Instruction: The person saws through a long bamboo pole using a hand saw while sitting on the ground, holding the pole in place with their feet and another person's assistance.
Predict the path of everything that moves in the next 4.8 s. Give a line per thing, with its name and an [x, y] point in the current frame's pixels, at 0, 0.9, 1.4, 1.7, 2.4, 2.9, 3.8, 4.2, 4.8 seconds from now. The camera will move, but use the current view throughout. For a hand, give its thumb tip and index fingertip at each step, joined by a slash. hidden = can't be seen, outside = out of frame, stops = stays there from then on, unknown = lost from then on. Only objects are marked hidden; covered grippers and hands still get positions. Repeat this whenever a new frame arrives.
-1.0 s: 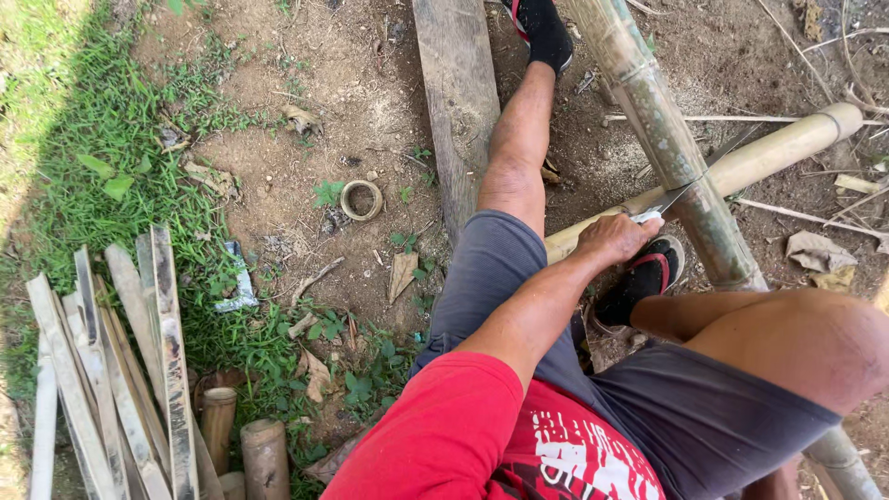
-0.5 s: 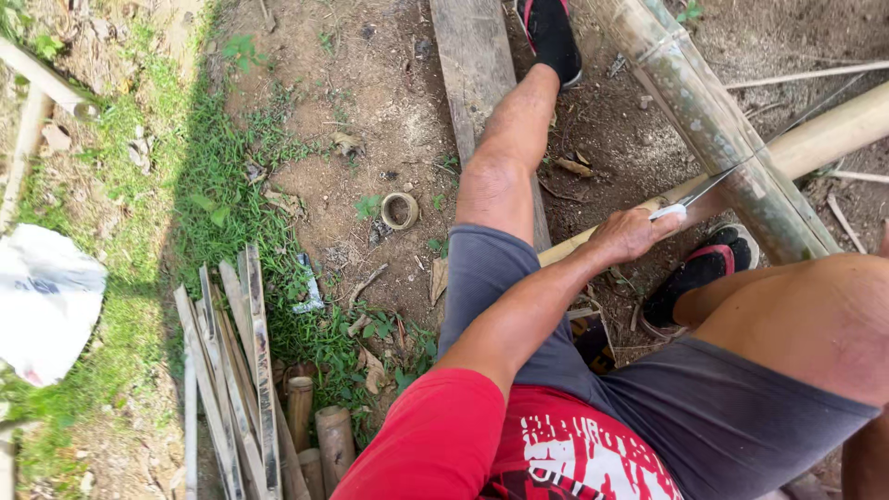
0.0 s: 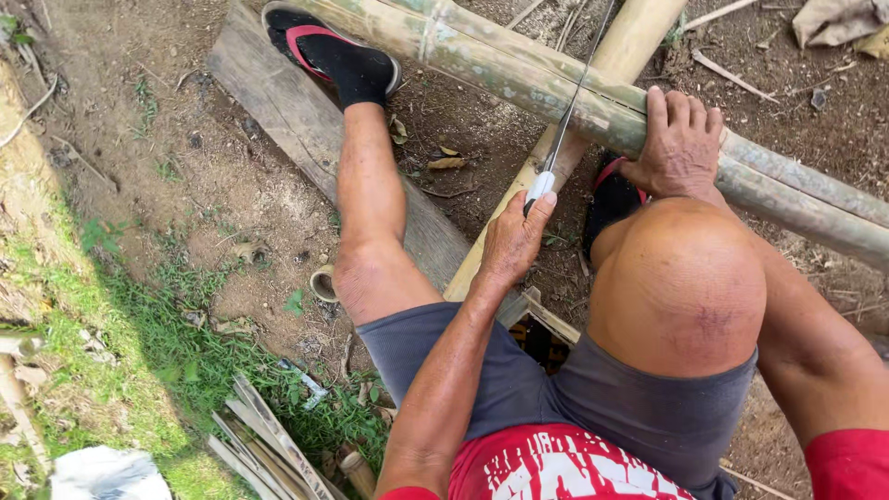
hand saw with white handle: [567, 118] [574, 108] [526, 216] [576, 101] [586, 89] [536, 201] [578, 99] [525, 208] [571, 120]
left hand: [551, 197]/[530, 192] [554, 180]/[538, 164] [480, 338]/[469, 313] [553, 157]/[544, 147] [564, 147]/[556, 138] [496, 311]/[485, 290] [553, 161]/[550, 165] [480, 330]/[472, 315] [530, 215]/[527, 212]
right hand: [624, 166]/[655, 92] [634, 158]/[652, 87] [638, 156]/[656, 85] [638, 159]/[659, 85] [647, 146]/[665, 73] [642, 151]/[655, 84] [634, 156]/[655, 83] [645, 146]/[659, 74] [647, 149]/[659, 74]

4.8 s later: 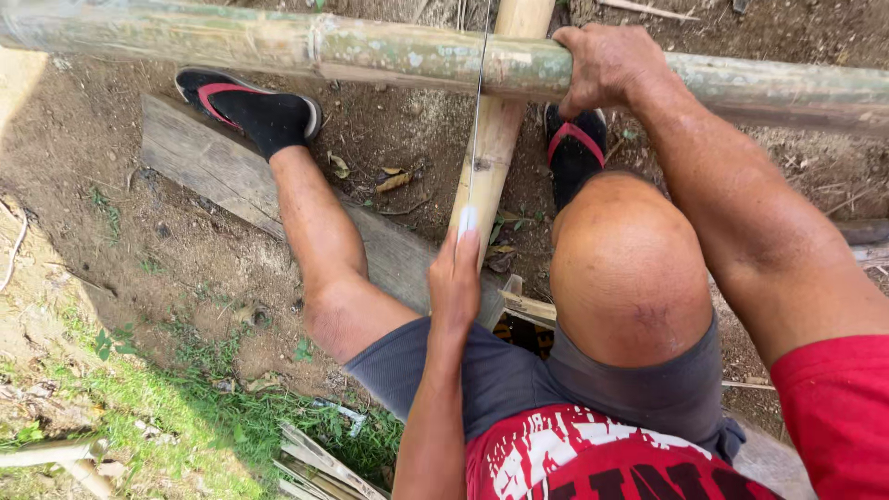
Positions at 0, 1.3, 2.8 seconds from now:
hand saw with white handle: [476, 125] [485, 82] [491, 46]
left hand: [465, 232]/[468, 223] [477, 156]/[481, 155] [479, 134]/[484, 135]
right hand: [570, 120]/[559, 40] [578, 103]/[568, 23] [582, 90]/[571, 8]

